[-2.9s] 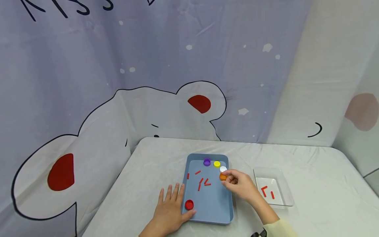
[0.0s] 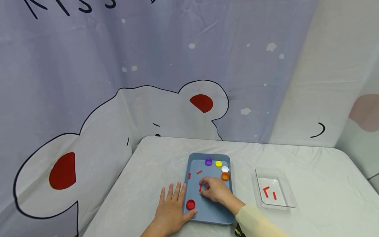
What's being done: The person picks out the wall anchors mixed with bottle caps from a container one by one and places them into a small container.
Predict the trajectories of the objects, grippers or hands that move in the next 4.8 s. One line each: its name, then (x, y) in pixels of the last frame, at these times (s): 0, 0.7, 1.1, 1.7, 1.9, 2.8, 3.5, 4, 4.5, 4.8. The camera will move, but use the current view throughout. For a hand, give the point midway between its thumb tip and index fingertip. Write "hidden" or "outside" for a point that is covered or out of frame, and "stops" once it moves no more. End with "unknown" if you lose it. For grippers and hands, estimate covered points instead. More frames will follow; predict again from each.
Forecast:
red wall anchor: (200, 188) (200, 190) (200, 191) (201, 189) (202, 188) (221, 182) (242, 180) (258, 177) (269, 176) (270, 175)
right hand: (198, 188) (197, 190) (197, 192) (200, 190) (201, 188) (219, 182) (239, 181) (254, 177) (265, 176) (266, 175)

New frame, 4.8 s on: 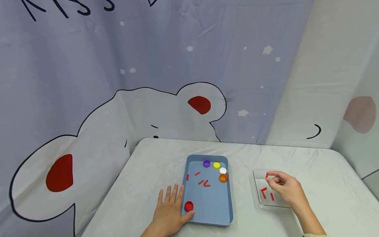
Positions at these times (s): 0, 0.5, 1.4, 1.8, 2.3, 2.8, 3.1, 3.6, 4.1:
red wall anchor: (267, 176) (267, 173) hidden hidden (259, 183) stops
right hand: (263, 176) (263, 173) (244, 172) (231, 175) (218, 177) (208, 179) (204, 179) (200, 182) (198, 184)

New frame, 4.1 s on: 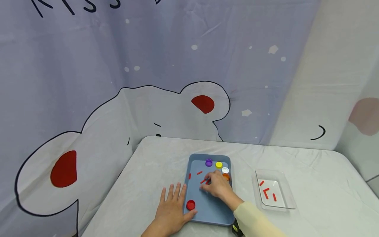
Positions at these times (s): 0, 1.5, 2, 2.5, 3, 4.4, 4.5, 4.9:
red wall anchor: (203, 181) (201, 183) (204, 180) (214, 180) (228, 182) (277, 177) (278, 176) (276, 185)
right hand: (201, 183) (203, 184) (207, 181) (215, 181) (229, 183) (276, 179) (277, 178) (276, 176)

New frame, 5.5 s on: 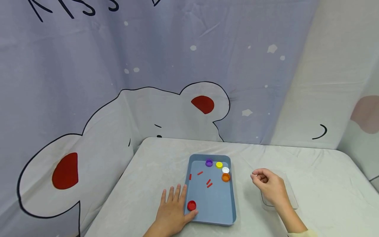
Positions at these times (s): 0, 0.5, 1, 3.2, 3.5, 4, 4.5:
right hand: (249, 174) (230, 174) (217, 177) (205, 188) stops

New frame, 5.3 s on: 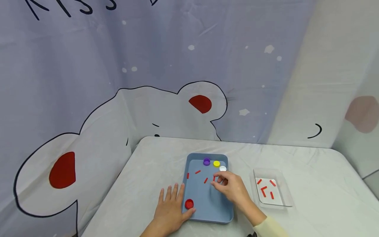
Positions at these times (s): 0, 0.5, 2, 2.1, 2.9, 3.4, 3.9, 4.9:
red wall anchor: (214, 179) (220, 178) (263, 177) (264, 177) (270, 172) (264, 182) stops
right hand: (210, 180) (217, 179) (257, 178) (259, 177) (265, 172) (263, 170) (248, 170) (224, 171)

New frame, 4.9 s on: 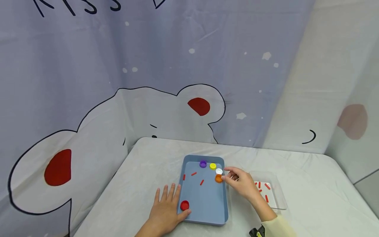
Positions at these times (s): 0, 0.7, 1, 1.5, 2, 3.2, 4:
right hand: (220, 172) (208, 175) (204, 175) (200, 179) (199, 182) stops

